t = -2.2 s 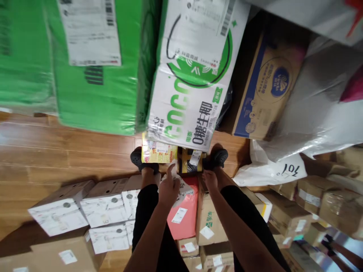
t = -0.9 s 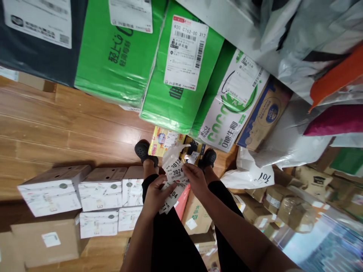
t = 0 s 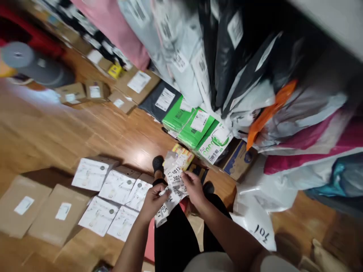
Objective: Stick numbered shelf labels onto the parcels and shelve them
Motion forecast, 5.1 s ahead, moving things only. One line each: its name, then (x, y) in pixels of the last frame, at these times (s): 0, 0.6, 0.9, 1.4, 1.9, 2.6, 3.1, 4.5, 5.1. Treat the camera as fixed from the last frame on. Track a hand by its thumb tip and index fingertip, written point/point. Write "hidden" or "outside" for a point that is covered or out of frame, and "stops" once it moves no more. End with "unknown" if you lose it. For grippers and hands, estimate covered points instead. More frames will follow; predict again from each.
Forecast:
strip of white numbered labels: (172, 185) (50, 240) hidden hidden hidden hidden hidden outside (133, 209)
left hand: (171, 191)/(163, 198) (15, 262)/(43, 231) unknown
right hand: (182, 174)/(180, 176) (20, 270)/(66, 217) unknown

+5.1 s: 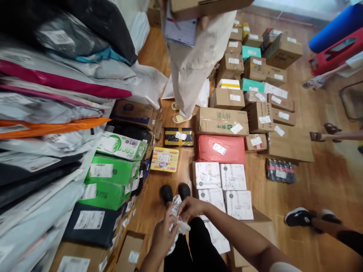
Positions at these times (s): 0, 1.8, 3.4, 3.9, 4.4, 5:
strip of white numbered labels: (176, 219) hidden hidden outside outside outside

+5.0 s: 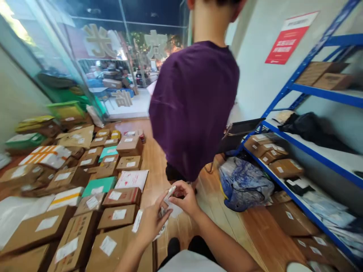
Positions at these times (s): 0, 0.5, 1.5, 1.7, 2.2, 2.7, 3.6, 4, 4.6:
strip of white numbered labels: (165, 209) (217, 146) (204, 93) (204, 90) (207, 86) (209, 86) (202, 87) (206, 83) (210, 82)
smartphone with lit screen: hidden hidden (207, 101) (207, 101) (207, 101) (207, 101) (204, 96) (204, 92) (207, 91)
left hand: (169, 209)/(166, 190) (219, 147)/(216, 140) (204, 89)/(203, 91) (204, 86)/(204, 89) (207, 83)/(207, 85) (208, 83)/(207, 85) (202, 86)/(203, 87) (204, 81)/(204, 83) (207, 80)/(207, 82)
right hand: (168, 198)/(172, 188) (224, 138)/(222, 139) (206, 88)/(207, 89) (204, 85)/(206, 87) (207, 82)/(208, 83) (207, 85)/(208, 86) (205, 88)/(206, 87) (207, 83)/(206, 83) (210, 81)/(209, 82)

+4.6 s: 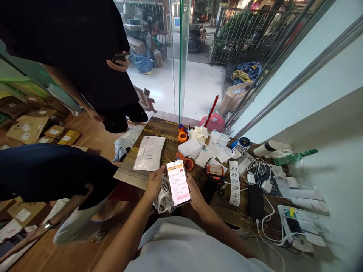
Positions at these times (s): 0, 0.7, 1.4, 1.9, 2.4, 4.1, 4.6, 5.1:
strip of white numbered labels: (163, 198) (147, 204) (104, 198) (112, 172) (116, 158) (103, 201) (91, 201) (85, 215)
smartphone with lit screen: (178, 183) (167, 188) (136, 192) (147, 197) (157, 201) (145, 200) (142, 197) (140, 194)
flat white mailer parcel: (150, 153) (150, 153) (150, 153) (142, 166) (134, 182) (121, 172) stops
left hand: (165, 166)/(171, 171) (149, 176)/(153, 183) (106, 177)/(114, 182) unknown
right hand: (186, 179)/(181, 176) (168, 184)/(164, 181) (123, 182)/(124, 181) unknown

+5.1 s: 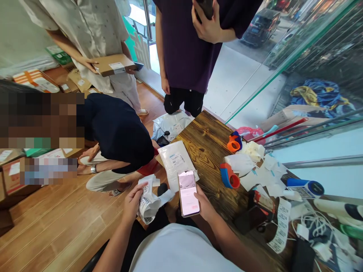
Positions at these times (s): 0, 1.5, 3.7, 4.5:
strip of white numbered labels: (150, 201) (151, 207) (181, 178) (168, 176)
smartphone with lit screen: (189, 193) (180, 182) (224, 215) (230, 209)
flat brown cardboard box: (114, 65) (114, 65) (169, 129) (190, 164)
left hand: (143, 189)/(146, 184) (159, 190)/(159, 190) (172, 141)/(171, 139) (192, 187)/(188, 188)
right hand: (194, 193)/(189, 182) (183, 177)/(180, 175) (237, 214)/(230, 204) (237, 209)/(228, 200)

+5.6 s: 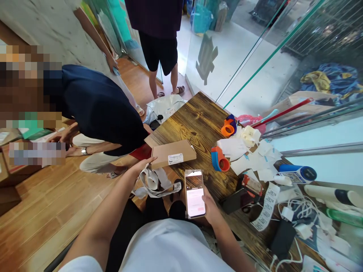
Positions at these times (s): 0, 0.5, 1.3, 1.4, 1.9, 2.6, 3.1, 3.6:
smartphone with lit screen: (195, 194) (192, 194) (184, 191) (178, 189) (179, 187) (178, 182) (181, 184) (204, 179)
right hand: (202, 196)/(198, 182) (200, 193)/(192, 182) (188, 186)/(184, 182) (186, 182)/(179, 179) (187, 179)/(178, 178) (182, 180)/(179, 173) (185, 168)/(181, 171) (202, 166)/(210, 166)

